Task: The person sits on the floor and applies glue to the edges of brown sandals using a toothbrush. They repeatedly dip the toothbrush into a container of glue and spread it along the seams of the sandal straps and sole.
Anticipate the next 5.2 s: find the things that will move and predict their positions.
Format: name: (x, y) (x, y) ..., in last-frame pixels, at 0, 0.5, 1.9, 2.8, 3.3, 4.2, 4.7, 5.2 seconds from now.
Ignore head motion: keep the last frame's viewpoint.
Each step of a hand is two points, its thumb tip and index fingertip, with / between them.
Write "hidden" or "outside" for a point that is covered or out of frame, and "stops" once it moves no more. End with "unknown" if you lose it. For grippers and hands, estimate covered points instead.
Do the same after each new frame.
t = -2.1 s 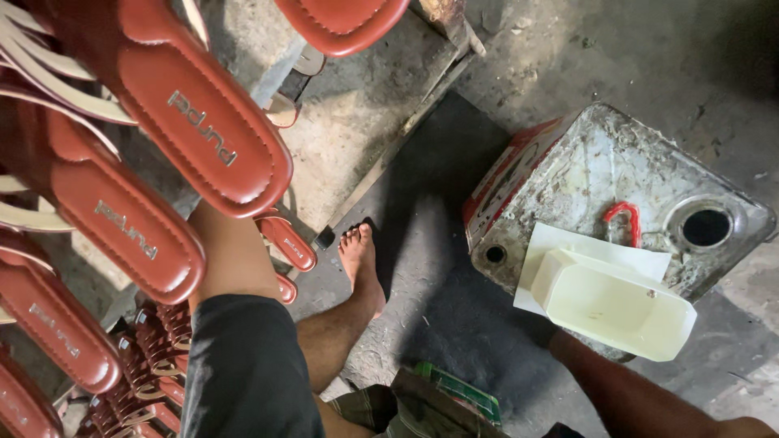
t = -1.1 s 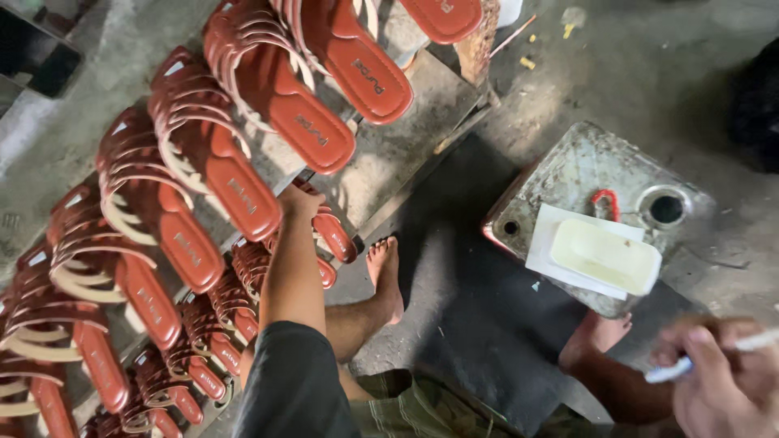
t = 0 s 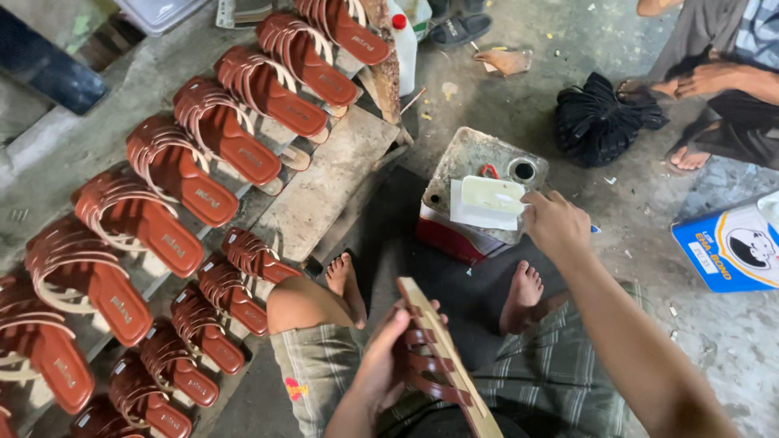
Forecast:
brown strappy sandal: (441, 359) (452, 343) (441, 302) (454, 338) (456, 345) (461, 373) (448, 370) (450, 368)
white and blue toothbrush: (548, 212) (555, 228) (500, 328) (504, 350) (499, 338) (514, 345) (490, 338) (502, 332)
left hand: (404, 312)/(424, 296) (421, 314)/(416, 292) (456, 368)/(457, 362) (469, 394)/(428, 312) (465, 395)/(430, 298) (442, 376)/(433, 289) (407, 330)/(412, 277) (418, 336)/(420, 282)
right hand: (530, 211)/(527, 203) (534, 226)/(532, 218) (499, 338)/(494, 323) (500, 351)/(498, 341) (497, 344)/(497, 333) (520, 337)/(515, 328) (489, 339)/(486, 328) (503, 332)/(500, 318)

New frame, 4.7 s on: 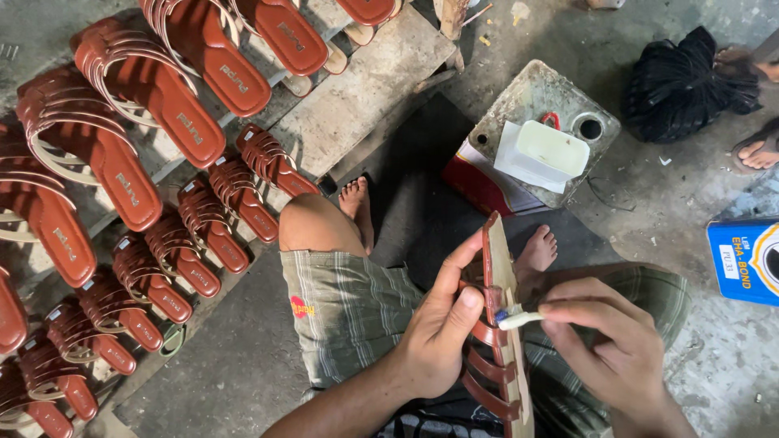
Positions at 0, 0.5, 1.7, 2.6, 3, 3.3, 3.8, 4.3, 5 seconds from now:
brown strappy sandal: (502, 338) (501, 337) (472, 326) (501, 327) (496, 330) (495, 330) (502, 334) (492, 339) (470, 323)
white and blue toothbrush: (548, 316) (563, 313) (614, 184) (550, 318) (548, 327) (560, 320) (554, 307) (553, 269) (626, 187)
left hand: (474, 289)/(480, 234) (483, 297)/(485, 242) (441, 268)/(479, 266) (493, 315)/(482, 251) (481, 297)/(472, 241) (483, 298)/(472, 245) (492, 309)/(487, 250) (469, 301)/(488, 254) (452, 306)/(446, 245)
right hand: (545, 317)/(548, 305) (563, 313)/(566, 299) (590, 178)/(588, 169) (540, 319)/(546, 305) (541, 325)/(543, 313) (553, 321)/(555, 305) (554, 313)/(553, 298) (547, 280)/(550, 266) (603, 179)/(599, 171)

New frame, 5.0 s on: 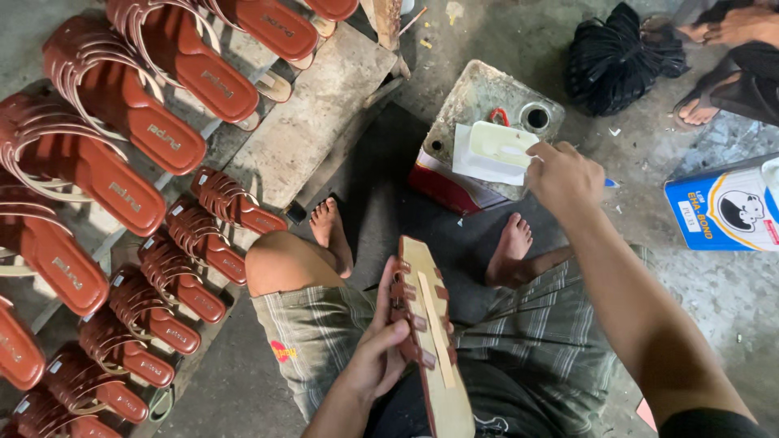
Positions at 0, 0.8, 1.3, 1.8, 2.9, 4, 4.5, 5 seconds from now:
brown strappy sandal: (427, 335) (427, 322) (425, 323) (423, 324) (430, 329) (415, 306) (408, 300) (422, 308)
white and blue toothbrush: (557, 165) (482, 299) (480, 314) (492, 321) (537, 163) (488, 329) (501, 334) (544, 164)
left hand: (403, 324)/(394, 259) (426, 334)/(380, 246) (413, 325)/(369, 244) (415, 326)/(372, 245) (415, 351)/(404, 269) (427, 366)/(368, 243) (415, 347)/(366, 237) (403, 302)/(383, 254)
right hand: (535, 162)/(531, 154) (474, 308)/(471, 294) (475, 320)/(473, 307) (489, 323)/(483, 307) (519, 161)/(517, 155) (489, 331)/(485, 319) (507, 333)/(498, 319) (524, 161)/(523, 155)

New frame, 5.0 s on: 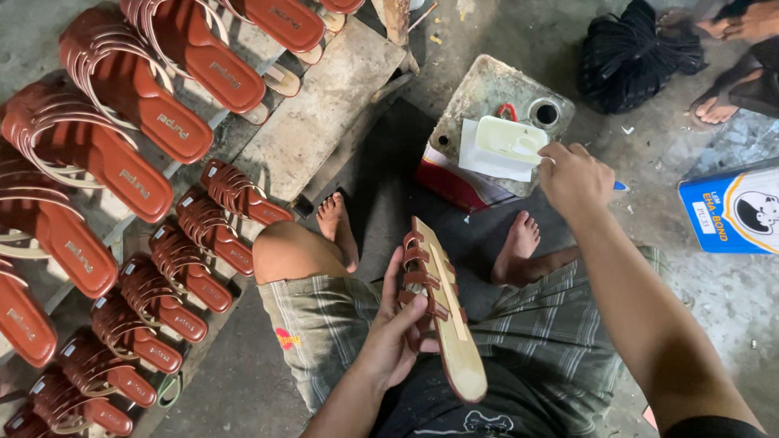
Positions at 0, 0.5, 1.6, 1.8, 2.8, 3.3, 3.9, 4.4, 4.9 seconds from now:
brown strappy sandal: (438, 307) (439, 292) (431, 294) (438, 298) (439, 277) (479, 255) (427, 271) (436, 276) (438, 277)
white and blue toothbrush: (567, 167) (535, 263) (517, 329) (519, 331) (533, 388) (574, 243) (577, 173) (508, 302) (499, 332)
left hand: (421, 300)/(401, 252) (438, 311)/(390, 231) (441, 322)/(377, 236) (442, 330)/(384, 242) (410, 278)/(370, 235) (478, 277)/(454, 226) (447, 293)/(408, 247) (446, 295)/(424, 295) (446, 298)/(438, 304)
right hand: (546, 163)/(545, 156) (531, 271)/(527, 258) (517, 334)/(511, 317) (516, 335)/(510, 318) (496, 348)/(512, 333) (548, 272)/(554, 247) (558, 169)/(555, 159) (506, 309)/(496, 294) (498, 336)/(491, 326)

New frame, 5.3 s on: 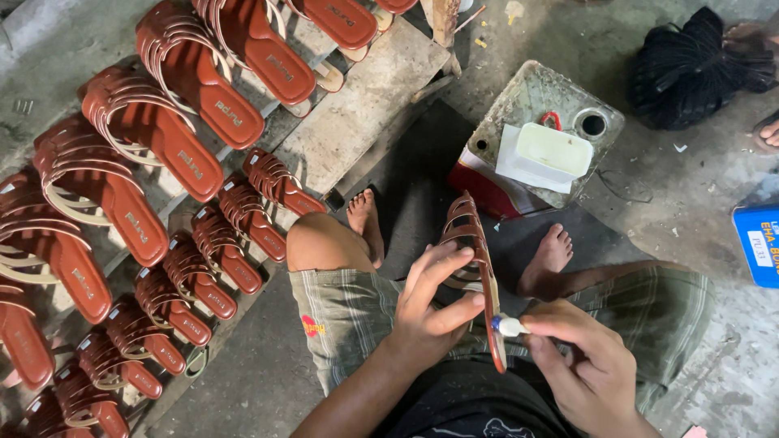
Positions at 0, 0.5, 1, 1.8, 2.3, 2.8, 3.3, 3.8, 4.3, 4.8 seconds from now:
brown strappy sandal: (480, 277) (493, 292) (505, 304) (492, 331) (490, 327) (495, 324) (491, 319) (485, 314) (485, 317) (471, 302)
white and blue toothbrush: (538, 328) (542, 319) (567, 285) (566, 276) (560, 291) (557, 287) (563, 289) (554, 312) (552, 291) (537, 315)
left hand: (483, 300)/(479, 297) (498, 317)/(488, 291) (500, 331)/(498, 262) (490, 313)/(500, 242) (490, 302)/(497, 307) (483, 295)/(496, 303) (479, 292)/(500, 293) (474, 294)/(485, 293) (469, 293)/(488, 294) (439, 260)/(457, 267)
right hand: (531, 338)/(530, 323) (535, 329)/(536, 316) (559, 293)/(558, 279) (555, 281)/(561, 267) (557, 289)/(563, 281) (553, 289)/(560, 281) (560, 291)/(568, 278) (553, 307)/(555, 300) (551, 296)/(553, 280) (530, 320)/(531, 311)

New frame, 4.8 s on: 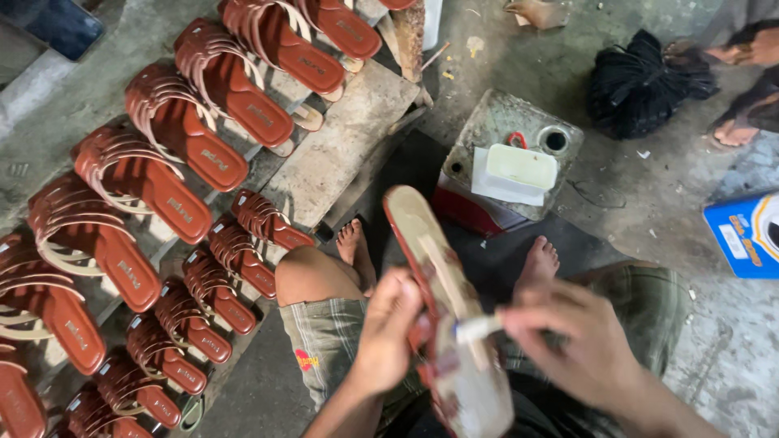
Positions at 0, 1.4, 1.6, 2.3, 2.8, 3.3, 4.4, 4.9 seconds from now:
brown strappy sandal: (448, 314) (450, 312) (449, 311) (449, 312) (447, 312) (447, 312) (442, 315) (424, 301)
white and blue toothbrush: (511, 320) (507, 304) (514, 317) (518, 335) (515, 342) (516, 338) (569, 192) (561, 227)
left hand: (413, 275)/(432, 280) (453, 329)/(458, 310) (449, 328)/(453, 309) (447, 327)/(455, 307) (445, 330)/(450, 310) (451, 333)/(456, 313) (387, 305)/(447, 290) (418, 332)/(410, 267)
right hand: (505, 325)/(504, 316) (507, 312)/(503, 298) (512, 316)/(510, 304) (515, 333)/(512, 321) (513, 337)/(510, 327) (519, 342)/(513, 330) (550, 188)/(548, 176) (552, 232)/(549, 220)

